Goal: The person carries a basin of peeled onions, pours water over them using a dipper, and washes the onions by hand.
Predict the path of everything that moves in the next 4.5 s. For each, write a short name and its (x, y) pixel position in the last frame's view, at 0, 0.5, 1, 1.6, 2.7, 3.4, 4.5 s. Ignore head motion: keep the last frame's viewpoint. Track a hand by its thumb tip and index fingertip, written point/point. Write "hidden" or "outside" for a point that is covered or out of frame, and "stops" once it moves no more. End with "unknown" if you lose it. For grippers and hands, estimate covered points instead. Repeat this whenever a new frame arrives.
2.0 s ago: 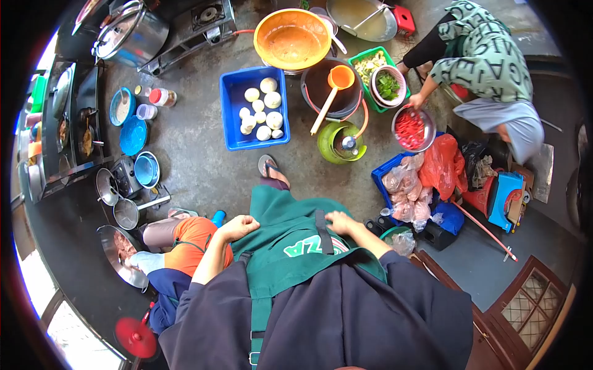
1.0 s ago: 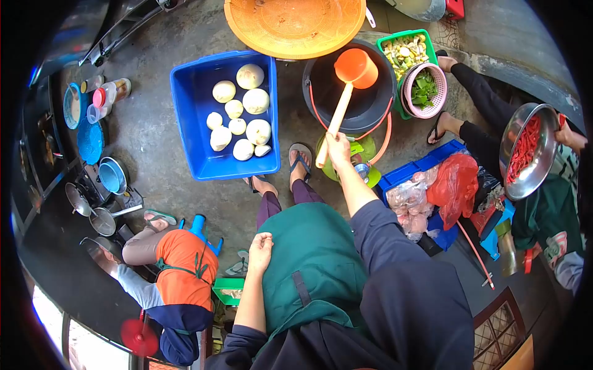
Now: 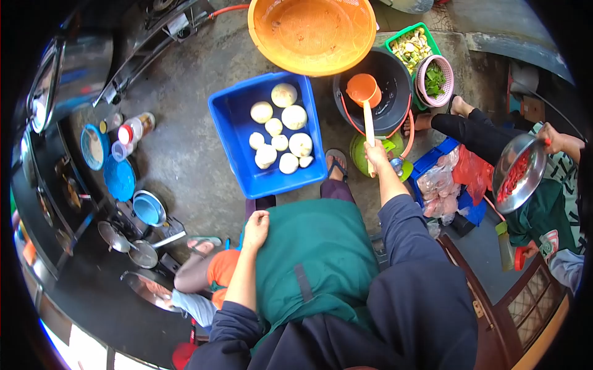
blue plastic basin: (267, 135) (267, 135) (266, 132) (273, 139) (353, 145) (427, 140) (464, 168)
peeled onions: (283, 129) (283, 129) (280, 133) (292, 148) (358, 153) (426, 147) (461, 169)
orange long-handled dipper: (365, 96) (366, 81) stops
left hand: (265, 217)/(265, 214) (227, 161)/(219, 151) (233, 155)/(230, 154) (215, 176)/(214, 169) (321, 149)/(323, 137) (432, 126)/(433, 120) (478, 155)/(475, 153)
right hand: (366, 144)/(370, 141) (320, 139)/(333, 126) (314, 132)/(321, 132) (342, 176)/(350, 175) (405, 182)/(408, 184) (454, 177)/(454, 181) (473, 191)/(472, 194)

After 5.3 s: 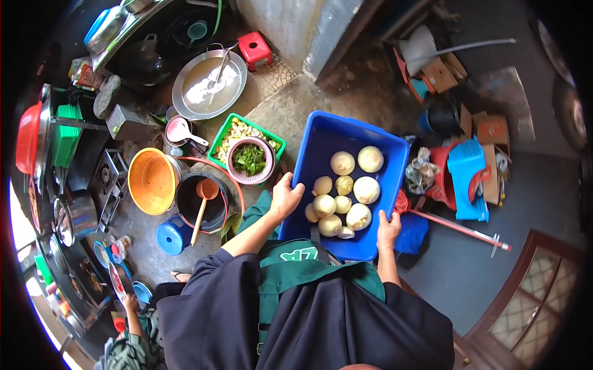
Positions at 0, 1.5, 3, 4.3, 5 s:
blue plastic basin: (344, 187) (236, 56) (219, 111) (231, 114) (228, 124)
peeled onions: (344, 193) (236, 54) (217, 107) (228, 113) (224, 122)
left hand: (300, 185)/(298, 184) (223, 84)/(223, 88) (237, 127)/(241, 129) (254, 126)/(255, 131) (247, 127)/(249, 133)
right hand: (383, 210)/(385, 216) (259, 29)/(264, 27) (215, 86)/(213, 83) (222, 93)/(219, 93) (216, 100)/(213, 99)

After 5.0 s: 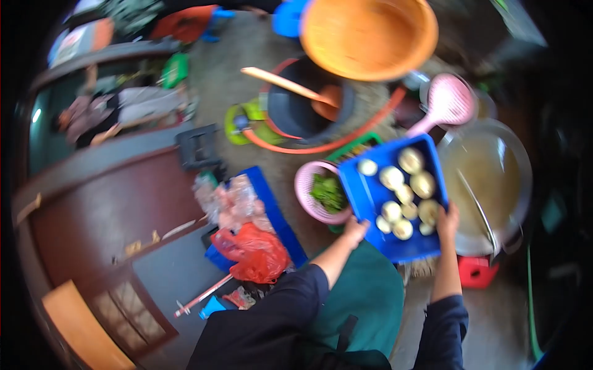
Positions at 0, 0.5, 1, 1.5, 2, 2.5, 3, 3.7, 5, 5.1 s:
blue plastic basin: (396, 198) (397, 201) (395, 196) (408, 198) (382, 196) (377, 194) (381, 195) (395, 195) (393, 192) (401, 196)
peeled onions: (403, 194) (403, 195) (403, 192) (410, 196) (384, 197) (378, 197) (383, 196) (400, 191) (388, 177) (404, 192)
teal water dipper: (551, 216) (551, 216) (551, 216) (551, 216) (563, 195) (557, 200) (548, 227) (540, 227) (437, 190) (494, 195)
left hand: (369, 222)/(365, 215) (365, 218)/(357, 209) (361, 215)/(358, 208) (354, 215)/(348, 210) (354, 214)/(351, 211) (354, 214)/(349, 212) (356, 215)/(352, 212) (363, 217)/(356, 211) stops
right hand: (441, 207)/(448, 200) (443, 208)/(449, 199) (442, 207)/(448, 198) (446, 202)/(451, 194) (560, 205)/(570, 196) (559, 221)/(560, 229) (545, 237)/(548, 246) (527, 234)/(526, 232) (452, 203)/(452, 191) (492, 210)/(491, 200)

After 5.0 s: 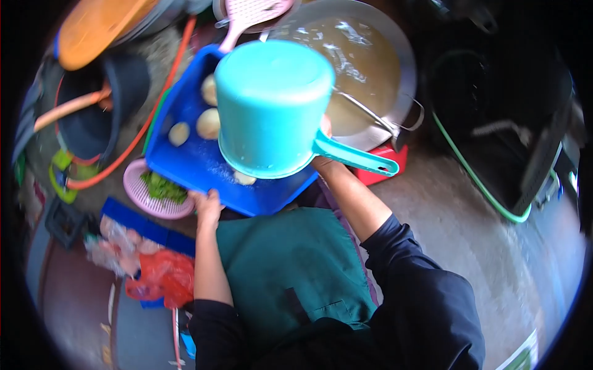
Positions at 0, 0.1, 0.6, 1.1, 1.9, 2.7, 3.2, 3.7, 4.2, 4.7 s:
blue plastic basin: (227, 139) (240, 135) (228, 143) (228, 144) (228, 135) (239, 132) (233, 135) stops
peeled onions: (211, 126) (241, 129) (231, 138) (229, 137) (227, 128) (242, 126) (231, 129) (232, 138) (234, 145) (234, 143)
teal water dipper: (276, 107) (372, 77) (453, 98) (455, 101) (277, 104) (446, 84) stops
right hand: (301, 116)/(296, 98) (372, 96)/(364, 85) (445, 108)/(456, 113) (443, 107)/(441, 102) (278, 126)/(273, 117) (415, 97)/(420, 86) (237, 136)/(243, 102) (213, 147)/(215, 122) (204, 146)/(193, 119) (219, 125)/(226, 94)

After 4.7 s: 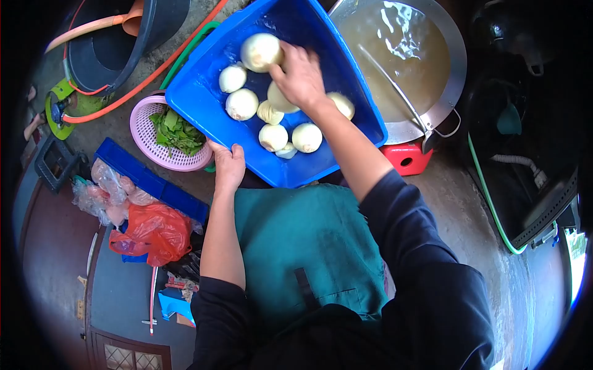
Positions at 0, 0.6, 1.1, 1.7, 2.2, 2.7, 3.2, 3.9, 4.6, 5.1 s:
peeled onions: (278, 99) (283, 100) (283, 99) (281, 96) (280, 93) (288, 102) (293, 104) (279, 96) (278, 100) (278, 105)
right hand: (268, 75)/(285, 43) (289, 75)/(295, 71) (258, 134)/(245, 95) (261, 121)/(250, 87) (259, 102)/(254, 74) (273, 68)/(272, 32) (329, 126)/(353, 109) (273, 117)/(285, 77) (307, 108)/(328, 81) (280, 124)/(270, 90)

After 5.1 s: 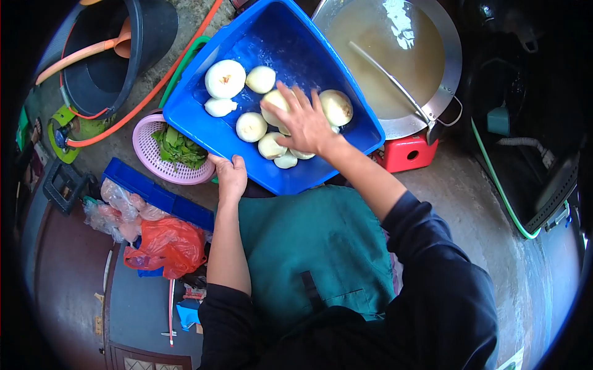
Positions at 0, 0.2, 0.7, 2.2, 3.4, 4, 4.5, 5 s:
blue plastic basin: (273, 98) (274, 100) (274, 98) (274, 107) (492, 252) (489, 319) (479, 285) (485, 272)
peeled onions: (275, 111) (276, 112) (277, 106) (272, 107) (499, 241) (513, 300) (504, 259) (512, 239)
left hand: (235, 156)/(220, 148) (234, 156)/(220, 149) (235, 158)/(221, 150) (241, 152)/(216, 143) (391, 351)/(402, 347) outside outside outside/(454, 366)
right hand: (279, 130)/(265, 98) (281, 136)/(277, 101) (283, 150)/(268, 130) (341, 69)/(344, 43) (515, 216)/(523, 192) (518, 249)/(530, 215) (502, 229)/(514, 197) (502, 221)/(513, 189)

